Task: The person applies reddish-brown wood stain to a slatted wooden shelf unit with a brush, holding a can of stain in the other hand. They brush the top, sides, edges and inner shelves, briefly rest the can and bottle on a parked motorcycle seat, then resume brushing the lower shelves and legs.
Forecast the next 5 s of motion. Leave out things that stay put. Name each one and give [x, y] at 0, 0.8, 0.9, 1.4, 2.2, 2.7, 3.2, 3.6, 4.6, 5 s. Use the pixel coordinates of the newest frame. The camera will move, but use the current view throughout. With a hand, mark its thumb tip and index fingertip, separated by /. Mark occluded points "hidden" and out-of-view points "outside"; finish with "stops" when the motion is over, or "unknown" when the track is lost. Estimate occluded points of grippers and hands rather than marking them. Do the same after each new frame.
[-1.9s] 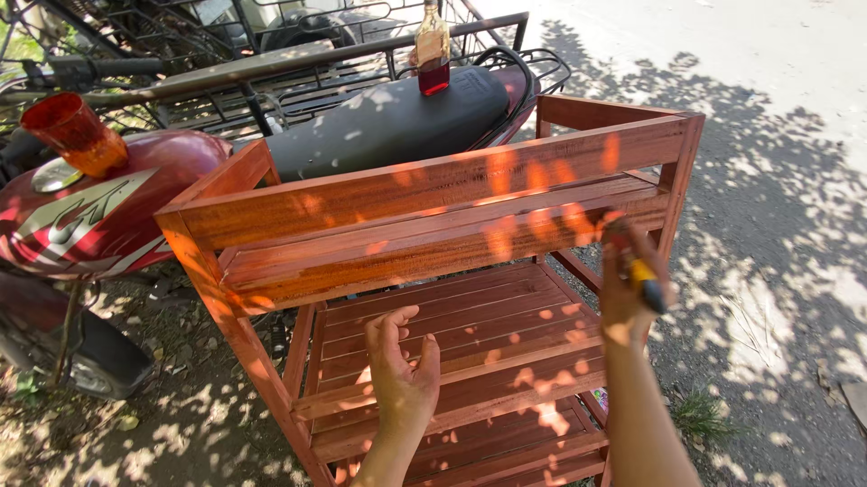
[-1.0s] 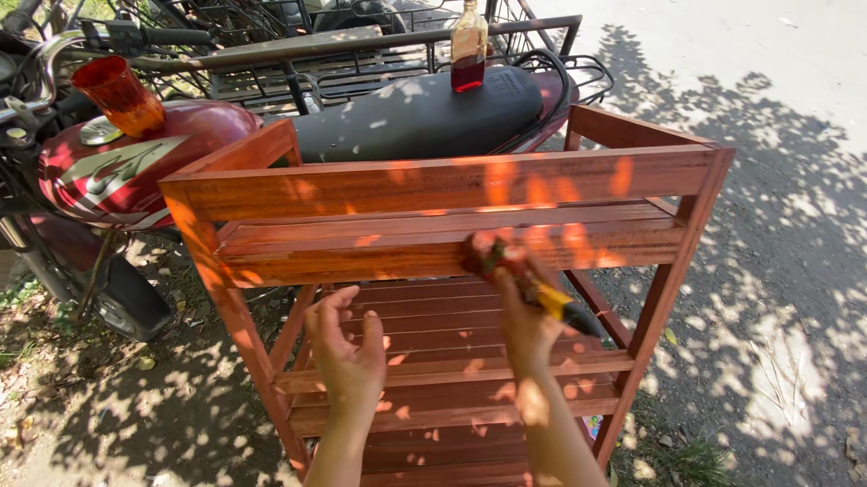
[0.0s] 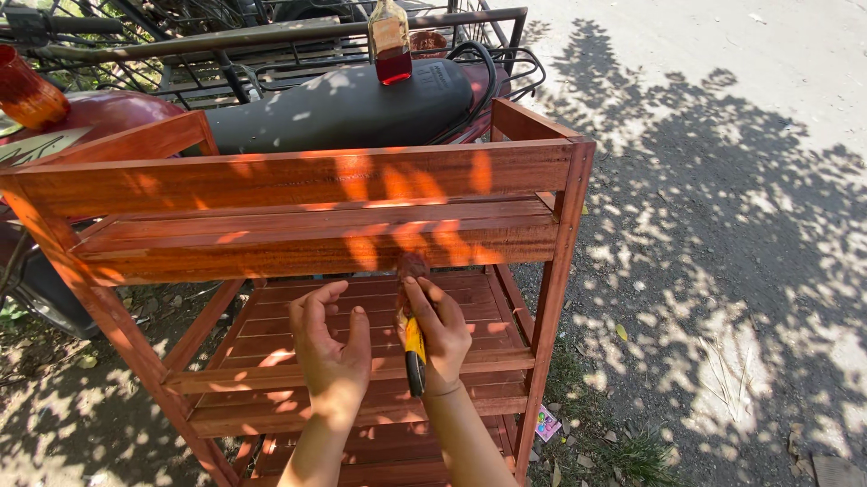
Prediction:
paintbrush with yellow and black handle: [412, 325] [481, 286] [418, 285] [192, 307] [280, 275] [317, 322] [337, 309] [477, 310] [455, 304] [278, 324]
left hand: [360, 312]/[344, 288] [324, 323]/[307, 301] [294, 329]/[276, 309] [163, 364]/[138, 345] [189, 338]/[168, 320] [200, 330]/[178, 314] [250, 327]/[233, 308] [316, 313]/[300, 291] [322, 311]/[308, 288] [214, 314]/[193, 294]
right hand: [408, 308]/[416, 287] [470, 262]/[486, 246] [409, 269]/[423, 247] [201, 293]/[182, 267] [244, 274]/[261, 247] [292, 307]/[304, 282] [317, 294]/[316, 270] [458, 291]/[468, 271] [446, 278]/[464, 259] [278, 302]/[279, 277]

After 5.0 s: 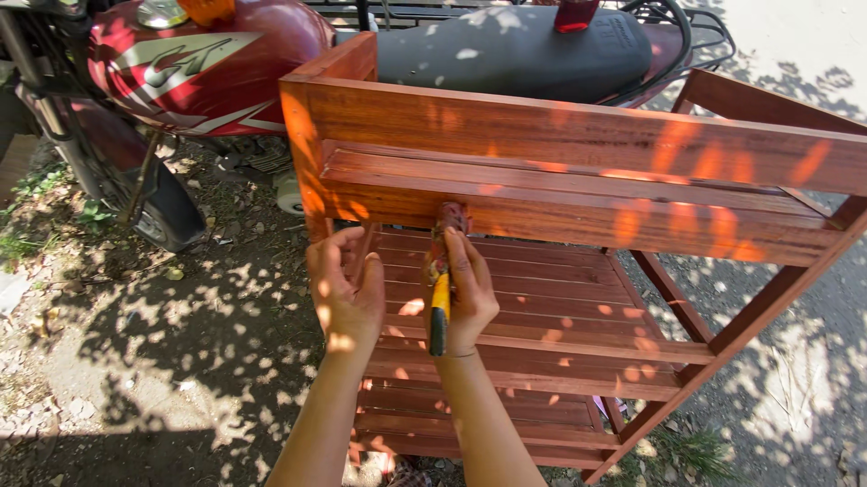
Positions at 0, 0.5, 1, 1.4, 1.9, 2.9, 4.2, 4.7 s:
paintbrush with yellow and black handle: [442, 277] [356, 247] [414, 250] [427, 104] [392, 334] [388, 255] [403, 387] [400, 421]
left hand: [372, 256]/[357, 233] [276, 280]/[256, 262] [314, 266]/[295, 248] [319, 253]/[305, 234] [305, 264]/[288, 246] [321, 321]/[304, 308] [348, 394]/[337, 383] [332, 407]/[328, 393]
right hand: [437, 254]/[454, 230] [327, 230]/[338, 198] [383, 228]/[390, 201] [386, 108]/[391, 65] [380, 326]/[366, 306] [371, 257]/[358, 229] [393, 367]/[394, 348] [384, 397]/[380, 384]

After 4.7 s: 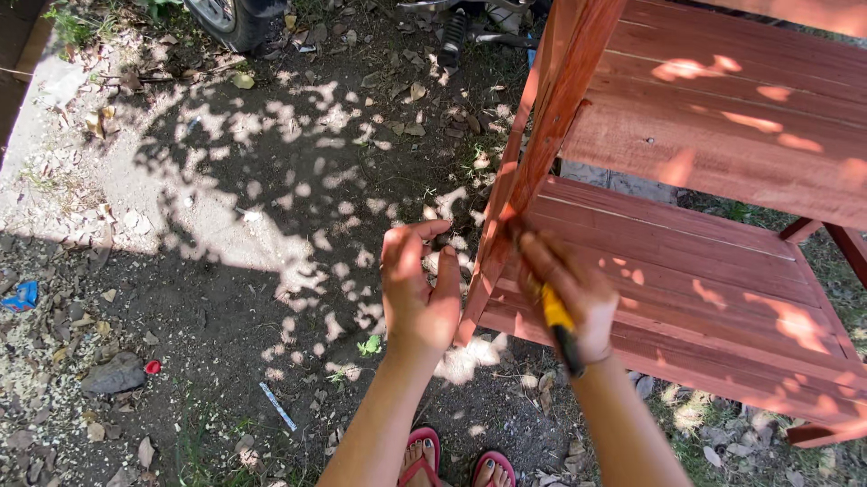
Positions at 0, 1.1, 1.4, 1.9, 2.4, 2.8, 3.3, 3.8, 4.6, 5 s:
paintbrush with yellow and black handle: [546, 294] [502, 327] [527, 326] [538, 327] [524, 343] [511, 351] [508, 370] [507, 371] [471, 382] [488, 382]
left hand: [448, 252]/[444, 230] [449, 269]/[447, 250] [439, 280]/[435, 260] [465, 283]/[462, 264] [446, 291]/[447, 275] [451, 296]/[451, 279] [437, 319]/[436, 303] [443, 331]/[442, 317] [437, 335]/[436, 320] [440, 338]/[441, 323]
right hand: [523, 257]/[524, 235] [494, 304]/[492, 279] [510, 295]/[510, 282] [519, 301]/[538, 276] [506, 312]/[517, 294] [498, 326]/[507, 312] [502, 351]/[494, 331] [500, 353]/[489, 327] [473, 376]/[452, 350] [484, 373]/[468, 349]

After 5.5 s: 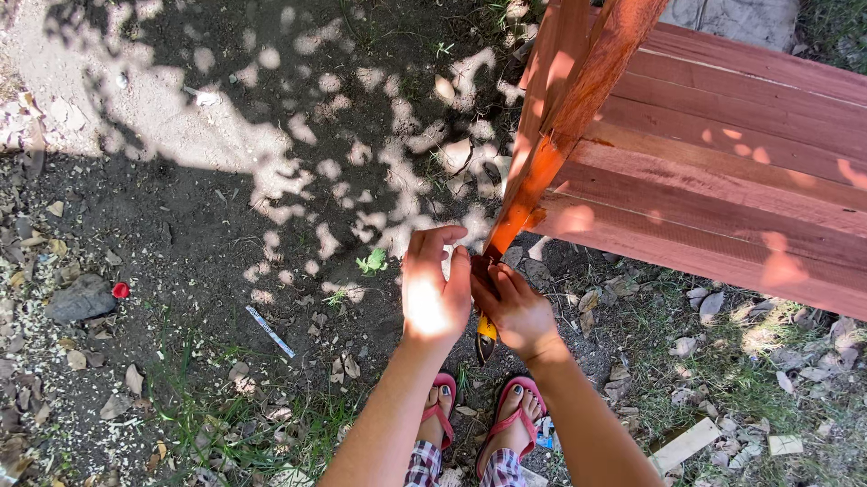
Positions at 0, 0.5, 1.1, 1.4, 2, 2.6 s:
paintbrush with yellow and black handle: [486, 311] [541, 313] [534, 308] [585, 316] [504, 283] [656, 275]
left hand: [459, 251]/[460, 234] [449, 262]/[449, 246] [449, 273]/[449, 257] [450, 266]/[451, 249] [455, 257]/[455, 238] [487, 200]/[484, 168]
right hand: [490, 300]/[471, 272] [522, 296]/[531, 287] [530, 283]/[533, 287] [551, 288]/[587, 262] [498, 269]/[503, 250] [626, 254]/[653, 227]

